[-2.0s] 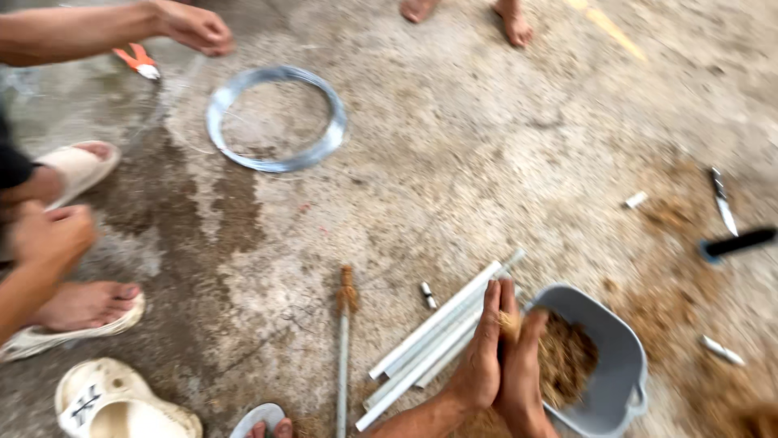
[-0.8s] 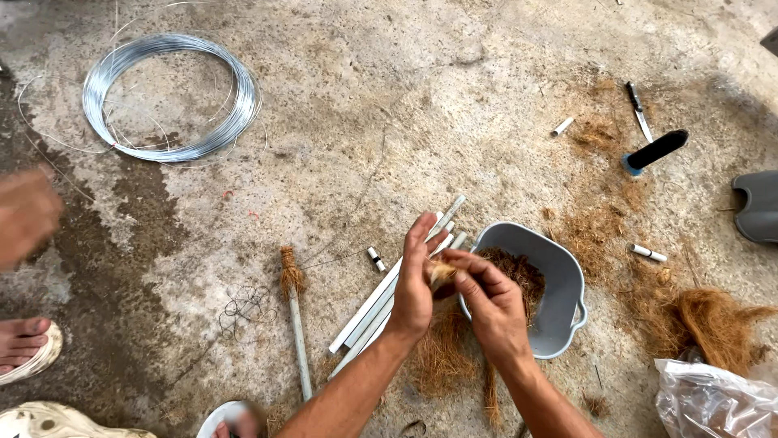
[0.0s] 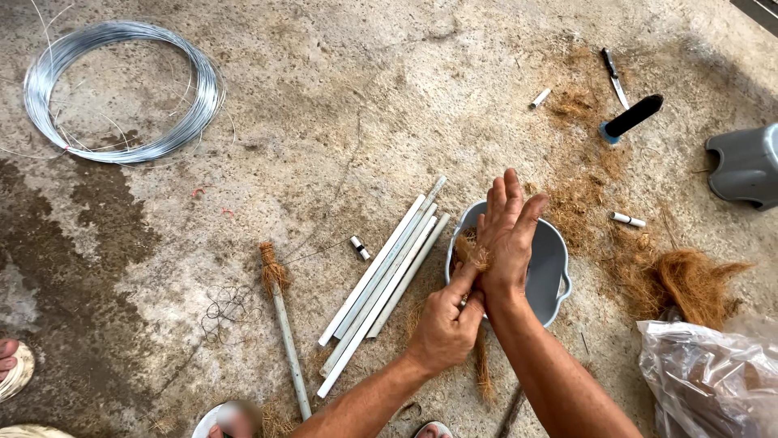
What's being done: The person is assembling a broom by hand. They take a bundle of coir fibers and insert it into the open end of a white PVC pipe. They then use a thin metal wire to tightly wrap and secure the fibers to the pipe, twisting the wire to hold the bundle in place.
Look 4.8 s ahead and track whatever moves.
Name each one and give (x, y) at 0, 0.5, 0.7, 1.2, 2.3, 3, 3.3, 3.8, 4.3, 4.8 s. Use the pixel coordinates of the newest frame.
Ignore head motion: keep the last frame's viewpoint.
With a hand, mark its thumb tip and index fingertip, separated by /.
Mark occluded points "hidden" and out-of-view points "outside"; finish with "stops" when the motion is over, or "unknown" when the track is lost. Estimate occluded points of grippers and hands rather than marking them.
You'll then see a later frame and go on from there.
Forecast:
rolled bundle of coir fibers: (470, 252) (441, 267) (421, 252) (445, 253) (391, 262) (429, 253) (435, 256) (435, 259) (429, 261) (426, 265)
left hand: (480, 293)/(478, 255) (422, 249)/(428, 237) (389, 233)/(389, 218) (385, 244)/(364, 215) (392, 254)/(393, 248) (419, 268)/(423, 258) (429, 274)/(430, 268) (429, 282)/(425, 275) (420, 279)/(417, 269) (421, 282)/(420, 268)
right hand: (544, 203)/(512, 174) (522, 211)/(505, 191) (497, 243)/(485, 222) (465, 265)/(462, 250) (562, 236)/(563, 229) (455, 262)/(455, 232) (442, 269)/(437, 245) (442, 269)/(444, 240) (439, 277)/(437, 251) (434, 294)/(430, 255)

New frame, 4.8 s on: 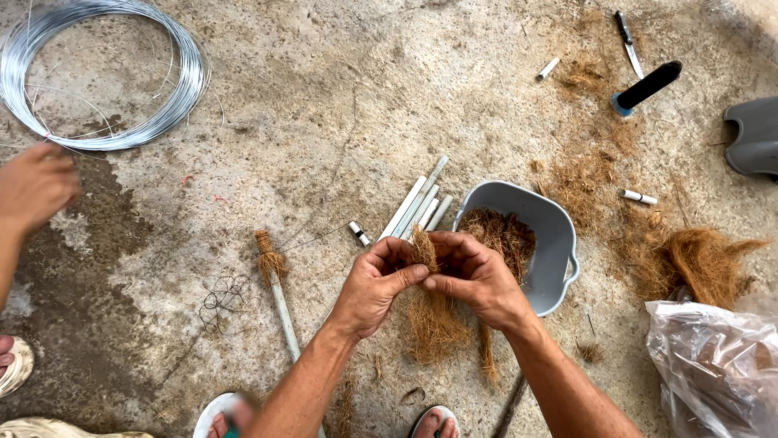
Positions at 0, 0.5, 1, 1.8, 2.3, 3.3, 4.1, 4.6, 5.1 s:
rolled bundle of coir fibers: (424, 252) (428, 252) (426, 251) (380, 258) (358, 265) (338, 277) (363, 267) (343, 285) (348, 274)
gray PVC pipe with coir-wrapped tip: (288, 331) (288, 331) (288, 331) (278, 329) (308, 302) (330, 301) (332, 302) stops
left hand: (420, 270)/(419, 254) (424, 272)/(423, 256) (403, 262)/(403, 253) (282, 282)/(256, 274) (320, 258)/(317, 250) (322, 269)/(342, 257) (330, 260)/(348, 274) (320, 254)/(344, 271) (328, 257)/(359, 267)
right hand: (433, 282)/(429, 241) (437, 267)/(431, 249) (437, 260)/(434, 255) (383, 248)/(382, 245) (361, 256)/(359, 260) (344, 288)/(346, 282) (367, 264)/(365, 265) (349, 290)/(353, 294) (349, 269)/(349, 270)

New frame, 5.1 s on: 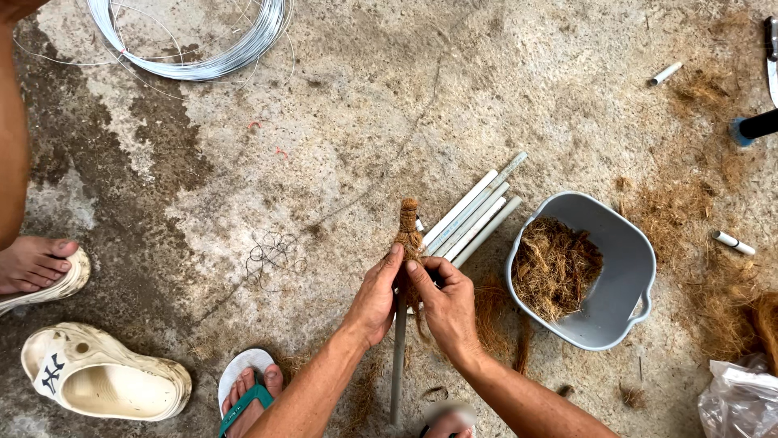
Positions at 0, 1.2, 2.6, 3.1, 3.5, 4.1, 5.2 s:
rolled bundle of coir fibers: (410, 273) (414, 272) (417, 272) (416, 264) (419, 263) (421, 267) (423, 256)
gray PVC pipe with coir-wrapped tip: (401, 310) (405, 311) (408, 309) (408, 309) (409, 309) (411, 312) (418, 307)
left hand: (394, 251)/(420, 265) (405, 260)/(424, 262) (410, 260)/(410, 266) (409, 258)/(409, 262) (407, 256)/(408, 261) (409, 259)/(410, 263) (409, 263)/(411, 275)
right hand: (412, 268)/(411, 267) (425, 263)/(423, 261) (434, 258)/(431, 254) (423, 272)/(425, 253) (422, 283)/(429, 251) (435, 263)/(435, 258) (420, 278)/(425, 260)

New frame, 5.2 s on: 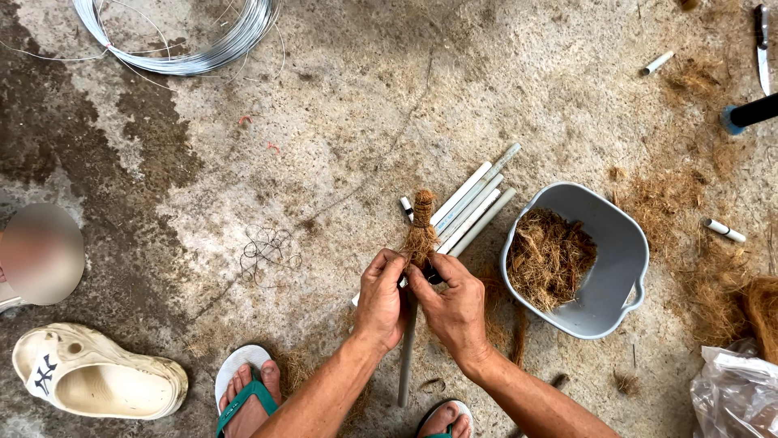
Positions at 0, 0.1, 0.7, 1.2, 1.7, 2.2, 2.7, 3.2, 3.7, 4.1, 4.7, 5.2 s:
rolled bundle of coir fibers: (416, 249) (419, 249) (438, 235) (423, 242) (423, 239) (425, 236) (418, 233) (408, 226) (393, 222) (402, 228) (411, 227) (417, 225)
gray PVC pipe with coir-wrapped tip: (412, 301) (415, 300) (434, 300) (425, 305) (410, 302) (411, 304) (405, 305) (392, 308) (375, 304) (384, 308) (395, 310) (400, 308)
small wispy tuft of coir fibers: hidden hidden hidden hidden hidden hidden hidden hidden hidden hidden (582, 274) (599, 278)
left hand: (402, 257)/(404, 269) (404, 257)/(406, 268) (445, 293)/(428, 264) (422, 264)/(428, 258) (419, 256)/(428, 247) (417, 250)/(433, 252) (405, 248)/(412, 254) (398, 241)/(404, 248) (387, 235)/(391, 240) (394, 240)/(398, 246) (404, 238)/(407, 245) (407, 238)/(412, 244)
right hand: (413, 272)/(417, 254) (414, 271)/(419, 253) (430, 257)/(430, 252) (418, 274)/(426, 251) (430, 278)/(425, 251) (436, 266)/(428, 251) (445, 263)/(444, 250) (480, 311)/(480, 310) (536, 329)/(534, 329) (548, 291)/(559, 286) (584, 276)/(582, 262) (621, 289)/(619, 268)

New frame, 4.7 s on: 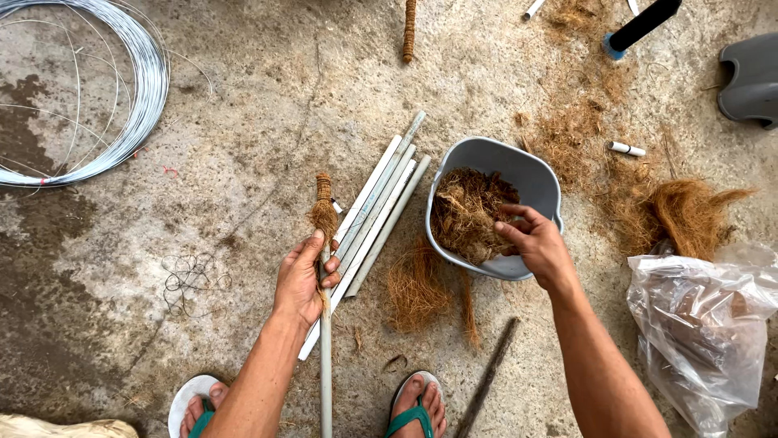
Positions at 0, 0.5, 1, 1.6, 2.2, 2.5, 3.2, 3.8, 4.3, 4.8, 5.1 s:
rolled bundle of coir fibers: (323, 220) (328, 217) (330, 220) (343, 222) (358, 228) (360, 228) (363, 228) (366, 229) (367, 229) (370, 231) (362, 228)
gray PVC pipe with coir-wrapped tip: (325, 307) (329, 304) (331, 306) (341, 304) (349, 305) (351, 305) (355, 305) stops
small wispy tuft of coir fibers: (498, 226) (510, 227) (525, 215) (485, 231) (369, 245) (368, 246) (369, 242) (371, 245) (371, 244) (371, 247) (366, 243)
left hand: (317, 234)/(324, 239) (320, 233)/(329, 237) (322, 234)/(332, 238) (332, 237)/(345, 240) (348, 243)/(355, 251) (351, 244)/(356, 250) (356, 246)/(362, 248) (358, 246)/(365, 247) (359, 248)/(363, 248) (361, 251)/(366, 254) (353, 248)/(361, 250)
right hand: (500, 228)/(498, 216) (529, 232)/(525, 213) (550, 221)/(554, 194) (486, 238)/(488, 199) (371, 260)/(382, 225) (370, 260)/(381, 220) (376, 248)/(384, 225) (378, 251)/(384, 229) (381, 248)/(391, 233) (376, 257)/(375, 250) (369, 267)/(366, 248)

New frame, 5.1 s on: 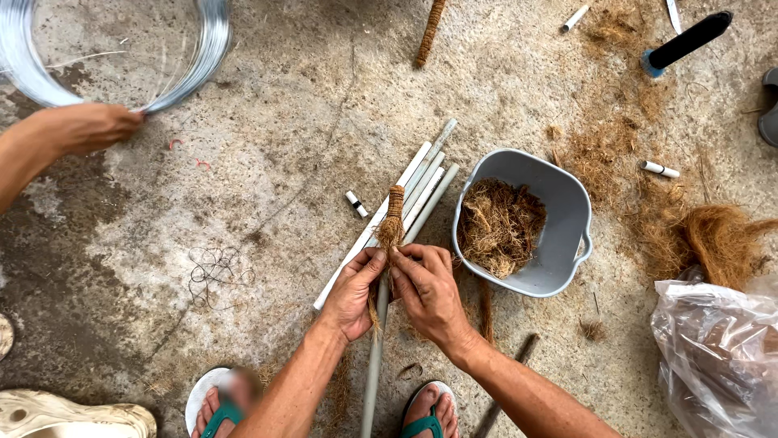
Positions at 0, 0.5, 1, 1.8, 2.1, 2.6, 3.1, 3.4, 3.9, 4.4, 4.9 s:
rolled bundle of coir fibers: (389, 235) (393, 237) (393, 234) (401, 244) (406, 250) (402, 251) (404, 250) (410, 245) (415, 249) (422, 250) (422, 254)
left hand: (378, 254)/(386, 256) (383, 255)/(388, 260) (385, 254)/(389, 255) (399, 262)/(396, 266) (405, 264)/(400, 272) (399, 271)/(386, 253) (402, 274)/(401, 245) (401, 270)/(401, 242) (407, 273)/(410, 244) (411, 274)/(415, 246) (411, 280)/(408, 234)
right hand: (394, 274)/(392, 255) (396, 280)/(394, 260) (395, 280)/(394, 259) (409, 265)/(400, 236) (418, 258)/(405, 244) (420, 279)/(405, 254) (422, 289)/(402, 254) (442, 248)/(441, 228) (422, 240)/(424, 210) (432, 236)/(425, 217) (423, 243)/(423, 220)

